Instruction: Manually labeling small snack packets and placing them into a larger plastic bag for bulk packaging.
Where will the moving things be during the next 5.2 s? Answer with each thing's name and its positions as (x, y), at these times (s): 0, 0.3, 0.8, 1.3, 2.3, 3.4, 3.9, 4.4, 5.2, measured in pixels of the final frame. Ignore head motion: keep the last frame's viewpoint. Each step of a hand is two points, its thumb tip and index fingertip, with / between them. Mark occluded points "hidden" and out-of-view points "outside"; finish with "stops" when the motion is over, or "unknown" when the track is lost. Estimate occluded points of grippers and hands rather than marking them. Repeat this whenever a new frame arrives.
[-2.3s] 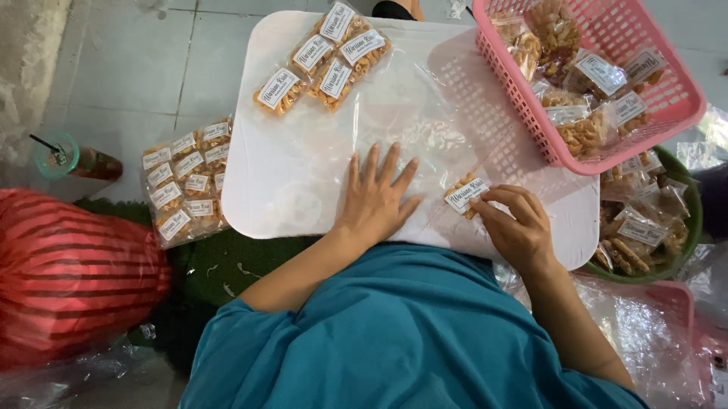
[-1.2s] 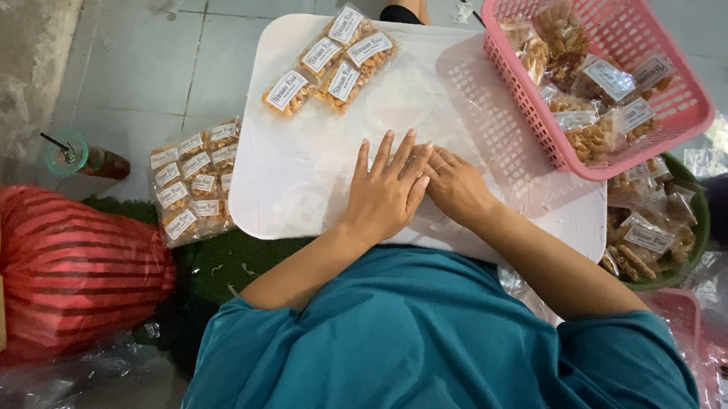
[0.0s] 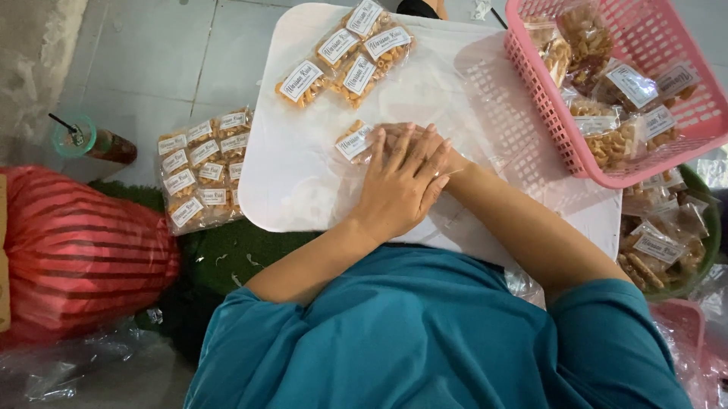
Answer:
labeled packet of yellow snacks: (355, 143) (342, 131) (324, 114) hidden hidden (326, 107) stops
labeled packet of orange snack sticks: (627, 86) (627, 86) (627, 86) (627, 86) (627, 86) (627, 86) (629, 78) (626, 78) (471, 124)
left hand: (449, 178)/(453, 140) (449, 177)/(454, 140) (451, 183)/(456, 146) (360, 100)/(347, 63) (367, 106)/(350, 74) (399, 109)/(388, 72) (396, 110)/(388, 69) (404, 109)/(390, 63) (450, 135)/(453, 120)
right hand: (382, 171)/(369, 147) (373, 170)/(359, 144) (358, 153)/(344, 128) (369, 148)/(362, 104) (387, 98)/(390, 61) (475, 196)/(465, 174) (641, 101)/(664, 80) (671, 75)/(660, 58) (503, 141)/(501, 115)

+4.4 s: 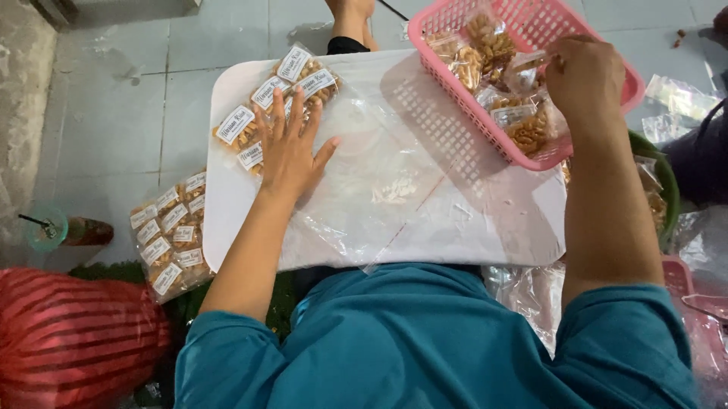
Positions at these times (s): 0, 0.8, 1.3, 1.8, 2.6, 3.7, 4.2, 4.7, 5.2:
labeled packet of orange snack sticks: (528, 70) (390, 142) (440, 132) (557, 58) hidden (518, 76) stops
labeled packet of golden twisted snacks: (489, 36) (489, 36) (489, 36) (489, 36) (493, 26) (383, 146) (391, 164) (387, 169) (381, 175)
left hand: (337, 139)/(317, 101) (380, 155)/(380, 140) (401, 181)/(389, 134) (395, 198)/(403, 169) (394, 203)/(403, 181) (372, 146)/(377, 124) (385, 159)/(384, 139) (388, 164)/(373, 136) (383, 168)/(361, 140)
right hand: (564, 61)/(551, 48) (418, 152)/(407, 131) (432, 149)/(439, 117) (568, 55)/(594, 16) (509, 46)/(513, 25) (408, 164)/(423, 121) (428, 146)/(440, 105) (423, 147)/(420, 128) (412, 163)/(412, 137)

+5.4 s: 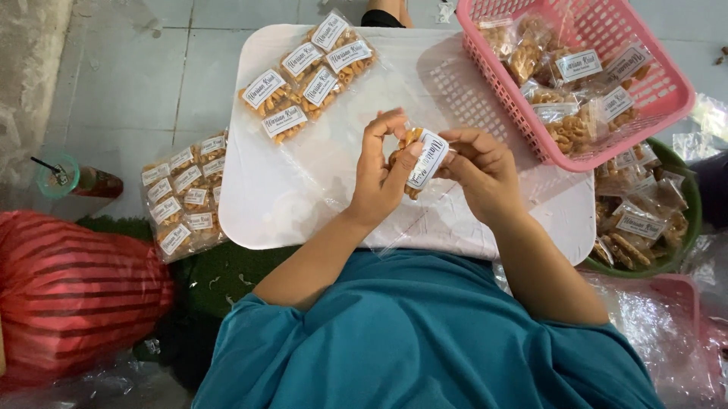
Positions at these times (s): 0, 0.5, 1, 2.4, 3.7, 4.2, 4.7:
labeled packet of golden twisted snacks: (420, 160) (424, 162) (435, 168) (452, 172) (434, 192) (407, 185) (397, 176)
left hand: (419, 148)/(404, 118) (420, 148)/(410, 119) (438, 164)/(432, 132) (444, 193)/(431, 166) (397, 173)/(401, 151) (392, 158)/(398, 136) (396, 168)/(402, 140)
right hand: (443, 155)/(442, 133) (450, 174)/(434, 164) (436, 182)/(434, 162) (467, 184)/(491, 124) (443, 201)/(447, 192) (423, 198)/(416, 180) (416, 203)/(399, 186)

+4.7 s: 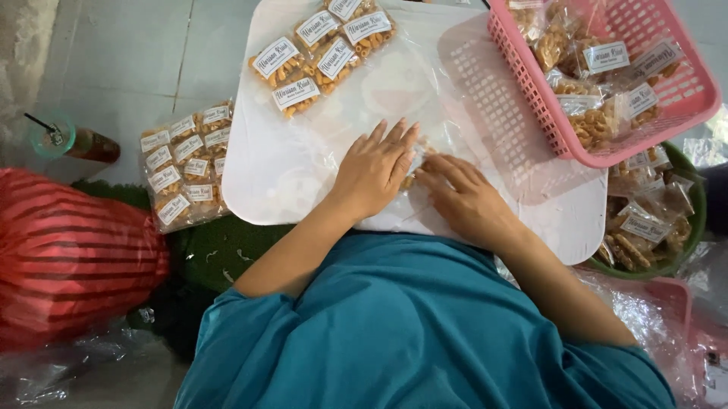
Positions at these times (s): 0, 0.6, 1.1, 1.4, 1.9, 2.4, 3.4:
labeled packet of golden twisted snacks: (414, 164) (327, 123) (310, 115) hidden hidden hidden hidden
left hand: (410, 155)/(418, 126) (414, 157)/(419, 121) (416, 165)/(425, 129) (340, 101)/(331, 60) (342, 107)/(336, 76) (348, 115)/(342, 83) (373, 115)/(364, 74)
right hand: (428, 193)/(412, 174) (350, 145)/(343, 122) (350, 158)/(338, 143) (347, 159)/(331, 126) (347, 163)/(333, 122) (480, 177)/(466, 173) (619, 124)/(644, 74)

